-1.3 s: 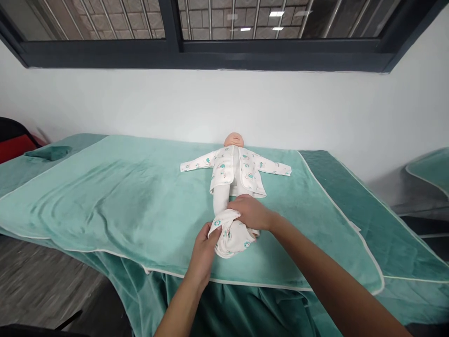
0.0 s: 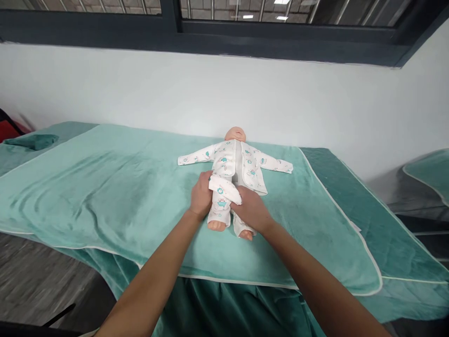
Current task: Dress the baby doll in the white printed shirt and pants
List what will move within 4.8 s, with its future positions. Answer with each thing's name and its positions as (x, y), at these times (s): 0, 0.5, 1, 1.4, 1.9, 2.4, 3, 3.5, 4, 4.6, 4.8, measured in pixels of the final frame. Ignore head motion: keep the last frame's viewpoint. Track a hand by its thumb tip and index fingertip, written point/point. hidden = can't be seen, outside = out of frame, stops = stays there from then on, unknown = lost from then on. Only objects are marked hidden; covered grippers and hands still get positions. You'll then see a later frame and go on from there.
white printed baby pants: (223, 202) (220, 205) (229, 208) (232, 205) (232, 205) (232, 205) (232, 205) (232, 205) (233, 212) stops
left hand: (217, 183)/(215, 174) (209, 188)/(211, 182) (211, 182)/(212, 182) (220, 181)/(221, 173) (213, 170)/(211, 168) (188, 160)/(187, 162) (180, 163)/(178, 163) (209, 175)/(207, 176) (212, 204)/(212, 203) stops
right hand: (232, 200)/(234, 200) (230, 201)/(232, 201) (245, 178)/(247, 173) (240, 175)/(242, 178) (252, 169)/(253, 176) (277, 164)/(276, 172) (289, 176)/(289, 172) (252, 193)/(255, 195) (252, 208)/(256, 202) (251, 207)/(256, 205) (254, 200)/(257, 202)

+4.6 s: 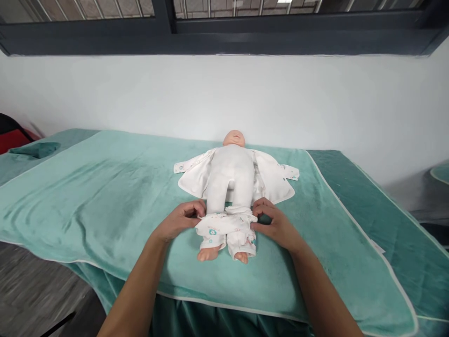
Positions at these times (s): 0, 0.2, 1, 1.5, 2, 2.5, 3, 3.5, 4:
white printed baby pants: (227, 229) (227, 227) (223, 208) (222, 210) (231, 209) (236, 207) (230, 210) (229, 206) (230, 213)
left hand: (204, 220)/(202, 218) (205, 218)/(205, 217) (197, 173)/(195, 175) (207, 183)/(205, 178) (209, 187)/(204, 187) (207, 179)/(205, 181) (205, 177)/(201, 180) (196, 172)/(193, 177) (223, 184)/(216, 184)
right hand: (250, 223)/(256, 220) (252, 215)/(257, 216) (268, 186)/(269, 188) (246, 202)/(252, 201) (259, 187)/(254, 180) (263, 182)/(265, 186) (258, 184)/(259, 186) (257, 178)/(260, 186) (253, 181)/(258, 188)

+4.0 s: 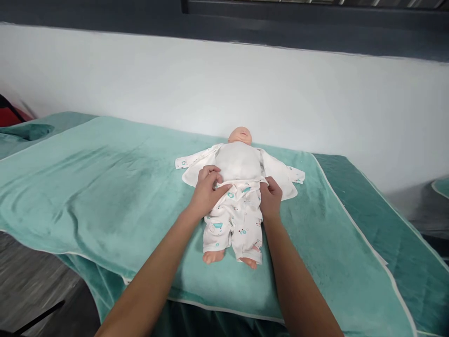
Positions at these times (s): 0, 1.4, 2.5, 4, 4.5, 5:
white printed baby pants: (234, 214) (234, 207) (234, 207) (233, 205) (237, 204) (234, 201)
left hand: (228, 184)/(221, 183) (215, 185)/(219, 177) (218, 172)/(214, 170) (223, 179)/(221, 178) (222, 182)/(223, 178) (223, 174)/(223, 169)
right hand: (260, 182)/(264, 190) (258, 181)/(259, 178) (257, 175)/(260, 178) (250, 188)/(246, 177) (250, 184)/(248, 174) (252, 178)/(248, 173)

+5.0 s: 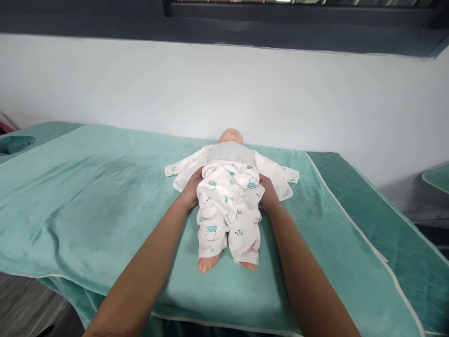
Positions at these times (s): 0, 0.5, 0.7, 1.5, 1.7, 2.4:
left hand: (216, 179)/(216, 173) (214, 173)/(208, 172) (210, 173)/(206, 167) (220, 166)/(217, 165) (217, 149)/(213, 149) (216, 145)/(212, 151)
right hand: (246, 181)/(242, 175) (244, 174)/(243, 175) (250, 173)/(252, 171) (242, 174)/(247, 174) (240, 155)/(245, 157) (241, 147)/(246, 156)

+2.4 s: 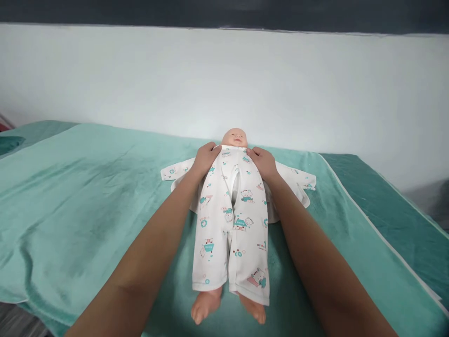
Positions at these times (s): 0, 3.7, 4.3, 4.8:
right hand: (248, 149)/(254, 160) (249, 174)/(245, 172) (251, 172)/(248, 174) (254, 175)/(252, 175)

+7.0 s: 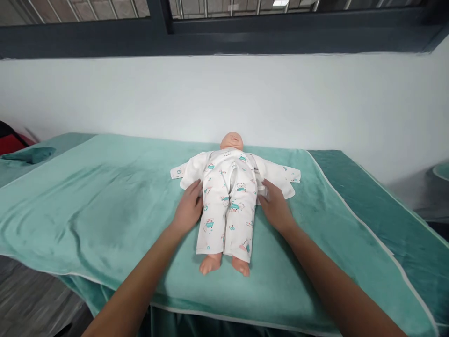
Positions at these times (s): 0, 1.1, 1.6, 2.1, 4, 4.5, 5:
white printed baby pants: (228, 200) (228, 201) (225, 206) (228, 205) (229, 210) (237, 207) (238, 211)
left hand: (205, 197)/(208, 184) (205, 248)/(208, 249) (182, 259)/(191, 260) (212, 267)/(222, 254) (210, 197)/(215, 191) (223, 197)/(223, 188) (211, 209)/(211, 215)
right hand: (262, 194)/(261, 181) (224, 257)/(216, 250) (223, 272)/(217, 278) (254, 268)/(253, 249) (250, 203)/(246, 201) (249, 204)/(245, 201) (252, 204)/(248, 204)

